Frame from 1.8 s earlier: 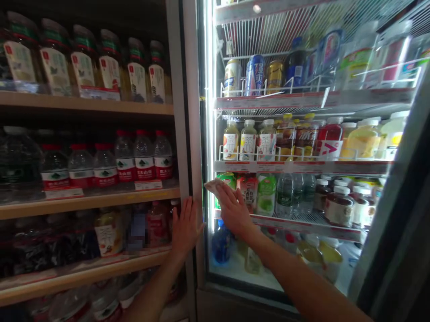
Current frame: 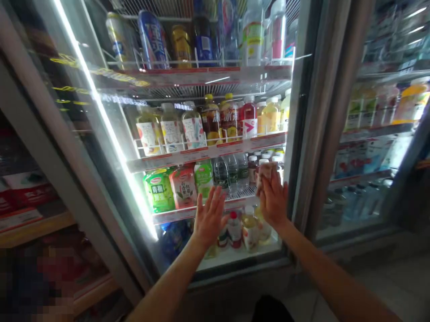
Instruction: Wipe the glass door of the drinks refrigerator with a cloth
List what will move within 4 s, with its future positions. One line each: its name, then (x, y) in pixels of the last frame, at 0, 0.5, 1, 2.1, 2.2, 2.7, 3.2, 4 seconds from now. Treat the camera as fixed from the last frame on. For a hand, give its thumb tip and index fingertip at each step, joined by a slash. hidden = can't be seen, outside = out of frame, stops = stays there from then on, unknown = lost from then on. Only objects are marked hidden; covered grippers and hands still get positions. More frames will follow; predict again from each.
small beige cleaning cloth: (265, 174) (294, 181) (289, 156) (234, 157) (271, 137) (215, 156) (205, 149) (196, 137)
left hand: (229, 215)/(225, 195) (227, 203)/(225, 183) (216, 196)/(204, 175) (204, 187)/(188, 165) (203, 187)/(188, 165) (195, 184)/(175, 163) (184, 187)/(161, 166) (213, 159)/(205, 142)
right hand: (262, 202)/(262, 186) (281, 188)/(289, 173) (264, 176)/(274, 160) (235, 176)/(232, 158) (245, 165)/(250, 146) (224, 175)/(221, 156) (210, 171)/(202, 153) (234, 165)/(232, 146)

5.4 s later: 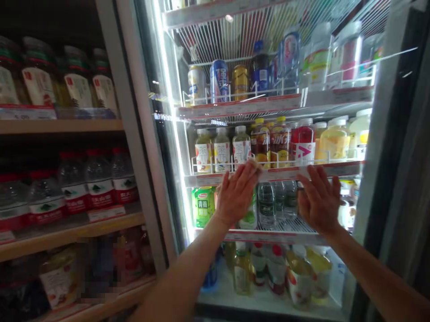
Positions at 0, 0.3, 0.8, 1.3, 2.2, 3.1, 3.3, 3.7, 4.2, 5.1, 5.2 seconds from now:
small beige cleaning cloth: (251, 168) (190, 151) (216, 150) (221, 148) (212, 128) (209, 108) (206, 102) (255, 102) (378, 107) (289, 81) (276, 88)
left hand: (237, 185)/(243, 166) (209, 170)/(202, 151) (215, 168)/(212, 148) (212, 163)/(212, 141) (220, 154)/(219, 134) (217, 132)/(216, 107) (223, 132)/(222, 104) (267, 142)/(276, 116) (357, 140)/(387, 112) (287, 119)/(303, 94) (275, 122)/(291, 96)
right hand: (298, 191)/(298, 174) (298, 192)/(298, 174) (297, 193)/(299, 174) (278, 164)/(274, 144) (277, 169)/(274, 148) (276, 168)/(275, 147) (281, 166)/(285, 143) (332, 159)/(347, 131) (416, 152)/outside (348, 137)/(363, 105) (336, 133)/(345, 103)

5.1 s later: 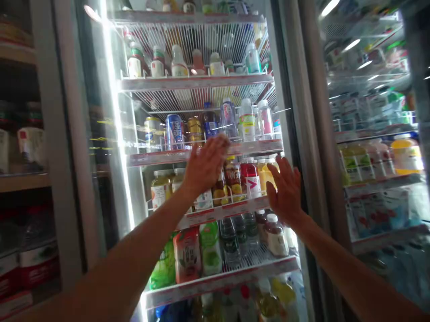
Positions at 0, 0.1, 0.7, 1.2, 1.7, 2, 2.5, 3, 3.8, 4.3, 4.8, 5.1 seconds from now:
small beige cleaning cloth: (221, 144) (213, 148) (138, 156) (167, 212) (152, 208) (157, 218) (210, 256) (187, 205) (271, 225) (286, 268) (228, 249) (192, 251)
left hand: (225, 171)/(232, 153) (217, 173)/(224, 155) (161, 183)/(159, 162) (157, 220)/(160, 204) (163, 245)/(168, 223) (172, 254)/(174, 232) (191, 269)/(202, 250) (198, 243)/(200, 222) (256, 249)/(271, 233) (271, 276)/(290, 266) (215, 273)/(231, 260) (186, 282)/(197, 264)
right hand: (268, 183)/(267, 163) (260, 180)/(258, 161) (229, 184)/(223, 165) (210, 195)/(201, 178) (209, 220)/(200, 207) (214, 229)/(205, 216) (226, 231)/(220, 215) (242, 232)/(235, 213) (293, 231)/(290, 212) (307, 257)/(300, 236) (270, 261)/(261, 243) (236, 260)/(222, 244)

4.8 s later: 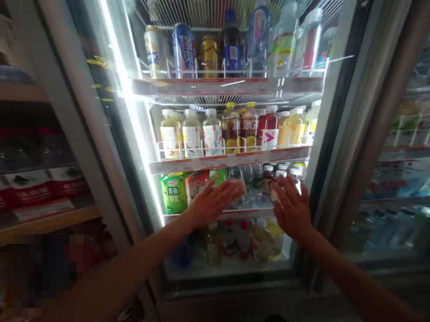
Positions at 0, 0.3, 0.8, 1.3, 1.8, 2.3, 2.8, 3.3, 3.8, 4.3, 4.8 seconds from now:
small beige cleaning cloth: (236, 189) (202, 187) (166, 208) (140, 175) (183, 156) (142, 136) (144, 129) (162, 139) (281, 119) (309, 140) (323, 161)
left hand: (222, 205)/(239, 197) (197, 209)/(207, 197) (162, 214)/(163, 202) (163, 193)/(153, 176) (176, 171)/(172, 149) (158, 157)/(144, 135) (152, 153)/(140, 133) (173, 160)/(150, 133) (153, 169)/(133, 147) (154, 167)/(134, 150) (170, 182)/(149, 164)
right hand: (276, 201)/(274, 184) (245, 196)/(235, 179) (225, 197)/(211, 181) (227, 180)/(221, 161) (234, 181)/(227, 165) (239, 184)/(232, 167) (240, 184)/(233, 168) (164, 152)/(154, 124) (254, 125)/(263, 104) (284, 144)/(293, 126) (291, 161)/(305, 141)

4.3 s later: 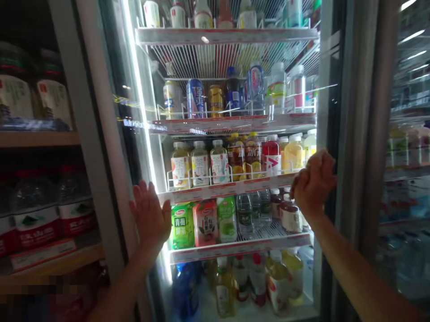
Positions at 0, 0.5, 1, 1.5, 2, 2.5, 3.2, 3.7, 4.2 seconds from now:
small beige cleaning cloth: (316, 167) (333, 187) (317, 195) (322, 211) (300, 216) (315, 242) (187, 254) (158, 286) (189, 279)
left hand: (168, 200)/(149, 183) (182, 214)/(164, 197) (198, 233)/(179, 215) (201, 251)/(186, 233) unknown
right hand: (292, 171)/(298, 155) (302, 187)/(312, 168) (289, 201)/(296, 182) (293, 218)/(305, 201) (281, 230)/(288, 212) (294, 247)/(309, 235) (194, 274)/(180, 267) (169, 312)/(152, 307) (202, 276)/(184, 273)

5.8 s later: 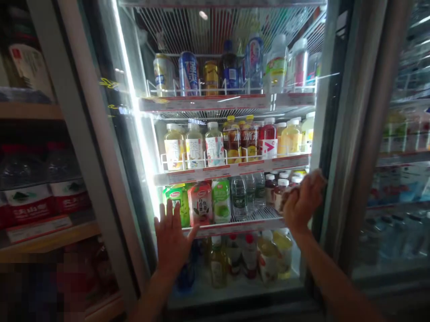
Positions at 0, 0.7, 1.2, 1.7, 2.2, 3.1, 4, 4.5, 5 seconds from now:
small beige cleaning cloth: hidden (300, 156) (271, 149) (302, 130) (228, 140) (224, 105) (164, 122) (329, 85) hidden
left hand: (195, 221)/(176, 203) (200, 204)/(177, 181) (189, 189)/(164, 165) (177, 180)/(147, 158) (174, 176)/(148, 155) (153, 182)/(131, 160) (143, 164)/(115, 137) (160, 134)/(135, 109) (155, 134)/(126, 105)

